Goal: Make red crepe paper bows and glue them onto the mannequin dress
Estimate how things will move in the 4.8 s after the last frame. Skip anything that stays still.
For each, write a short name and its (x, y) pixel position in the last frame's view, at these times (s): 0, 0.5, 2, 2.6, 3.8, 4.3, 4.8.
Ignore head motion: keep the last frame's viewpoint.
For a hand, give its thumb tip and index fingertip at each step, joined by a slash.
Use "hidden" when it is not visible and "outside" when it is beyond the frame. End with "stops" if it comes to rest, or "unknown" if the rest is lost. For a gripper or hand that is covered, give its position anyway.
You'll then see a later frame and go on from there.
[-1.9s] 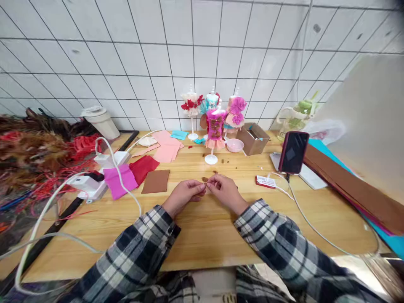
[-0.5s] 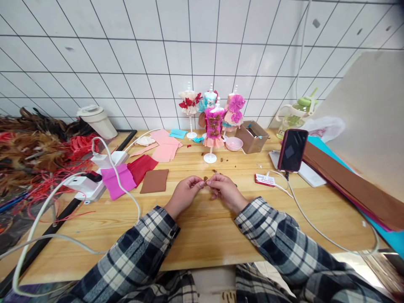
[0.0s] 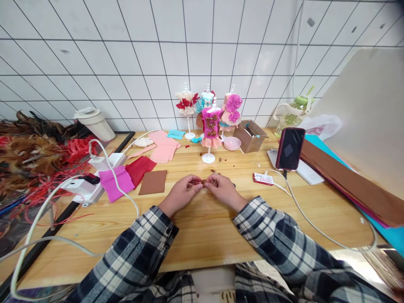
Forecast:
small brown paper bow: (203, 182) (203, 183) (201, 183) (202, 183) (203, 183) (201, 180) (207, 170)
left hand: (203, 185)/(202, 184) (204, 186)/(203, 189) (200, 184)/(202, 184) (203, 184)/(201, 184) (202, 185)/(202, 185) (199, 180)/(200, 182) (199, 175)/(198, 170)
right hand: (205, 186)/(207, 188) (204, 181)/(203, 179) (203, 182)/(205, 183) (204, 183)/(205, 180) (203, 183)/(204, 183) (203, 182)/(204, 181) (210, 170)/(212, 169)

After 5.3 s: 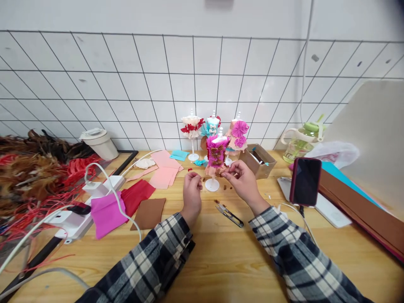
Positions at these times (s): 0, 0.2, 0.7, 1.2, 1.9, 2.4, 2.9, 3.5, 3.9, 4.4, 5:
small brown paper bow: (220, 173) (220, 170) (217, 169) (217, 169) (215, 171) (212, 171) hidden hidden hidden hidden hidden
mini mannequin in magenta and peach dress: (216, 157) (217, 156) (217, 156) (218, 155) (216, 156) (214, 156) (201, 171) (181, 169) (192, 171) (206, 172) (228, 185)
left hand: (200, 175)/(200, 176) (207, 173)/(212, 179) (213, 173)/(213, 178) (215, 174)/(213, 181) (209, 173)/(209, 178) (212, 190)/(210, 191) (201, 196)/(198, 193) (192, 196)/(195, 193) (198, 201)/(200, 196) (202, 205)/(205, 198) (207, 212)/(210, 212)
right hand: (222, 173)/(230, 171) (221, 172)/(229, 171) (220, 171)/(228, 170) (220, 171)/(227, 170) (222, 174)/(224, 178) (212, 197)/(211, 187) (200, 218)/(200, 207) (208, 213)/(204, 207) (205, 224)/(197, 215) (213, 212)/(211, 192) (222, 200)/(229, 181)

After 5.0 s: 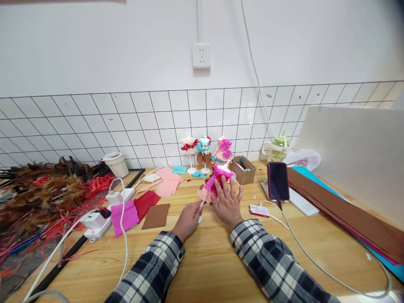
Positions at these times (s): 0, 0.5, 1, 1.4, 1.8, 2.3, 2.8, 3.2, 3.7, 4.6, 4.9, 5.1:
mini mannequin in magenta and peach dress: (215, 183) (208, 178) (190, 176) (196, 166) stops
red crepe paper sheet: (146, 203) (146, 203) (146, 203) (146, 203) (146, 203) (146, 203) (171, 203) (193, 204) (198, 228) (189, 211) (176, 203) (191, 210)
small metal thread snips: (220, 208) (220, 208) (220, 208) (220, 208) (220, 208) (220, 208) (218, 210) (218, 200) (208, 221) (216, 202) (201, 223) (203, 222)
left hand: (203, 207)/(206, 209) (200, 205)/(203, 204) (194, 198)/(195, 197) (199, 187)/(200, 186) (199, 187)/(201, 186) (173, 197)/(176, 192) unknown
right hand: (213, 196)/(215, 180) (210, 200)/(209, 185) (219, 200)/(218, 194) (222, 204)/(226, 203) (220, 204)/(225, 204) (227, 213)/(225, 206) (223, 213)/(224, 211) (218, 204)/(220, 199) (213, 222)/(204, 225) (218, 203)/(212, 197) (201, 215)/(198, 228) (201, 214)/(201, 227)

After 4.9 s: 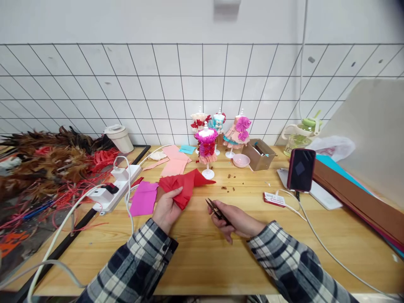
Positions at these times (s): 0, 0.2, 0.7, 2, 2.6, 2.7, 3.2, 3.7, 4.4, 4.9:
red crepe paper sheet: (184, 184) (201, 193) (195, 188) (198, 194) (199, 195) (199, 195) (198, 195) (201, 196) (201, 197) (203, 199)
small metal thread snips: (217, 211) (217, 209) (218, 204) (218, 204) (217, 203) (217, 203) (218, 203) (215, 202) stops
left hand: (186, 191)/(185, 182) (193, 194)/(197, 190) (200, 197)/(197, 187) (205, 201)/(203, 191) (206, 203)/(204, 193) (206, 203)/(205, 193) (205, 202)/(202, 193) (209, 205)/(206, 197) (207, 202)/(205, 196) (207, 201)/(206, 197)

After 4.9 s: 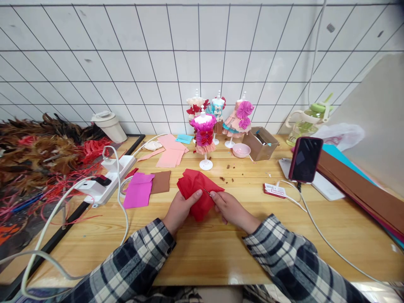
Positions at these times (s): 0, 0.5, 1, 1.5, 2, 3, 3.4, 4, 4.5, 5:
red crepe paper sheet: (199, 191) (199, 190) (200, 190) (189, 200) (189, 196) (199, 211) (201, 215) (202, 217) stops
small metal thread snips: (211, 195) (210, 196) (211, 194) (211, 196) (218, 188) (213, 194) (212, 194) (209, 195) (210, 195) (208, 197)
left hand: (203, 193)/(202, 189) (202, 193)/(199, 186) (203, 194)/(201, 188) (171, 188)/(178, 190) (180, 189)/(187, 177) (200, 197)/(199, 184) (202, 198)/(203, 188) (207, 203)/(208, 190) (203, 200)/(204, 189) (206, 204)/(208, 192)
right hand: (209, 192)/(214, 206) (209, 191)/(212, 207) (209, 191)/(210, 207) (212, 194)/(215, 206) (220, 184)/(214, 194) (216, 192)/(215, 198) (215, 191)/(217, 201) (211, 193)/(216, 203) (211, 193)/(214, 203) (209, 196)/(213, 205)

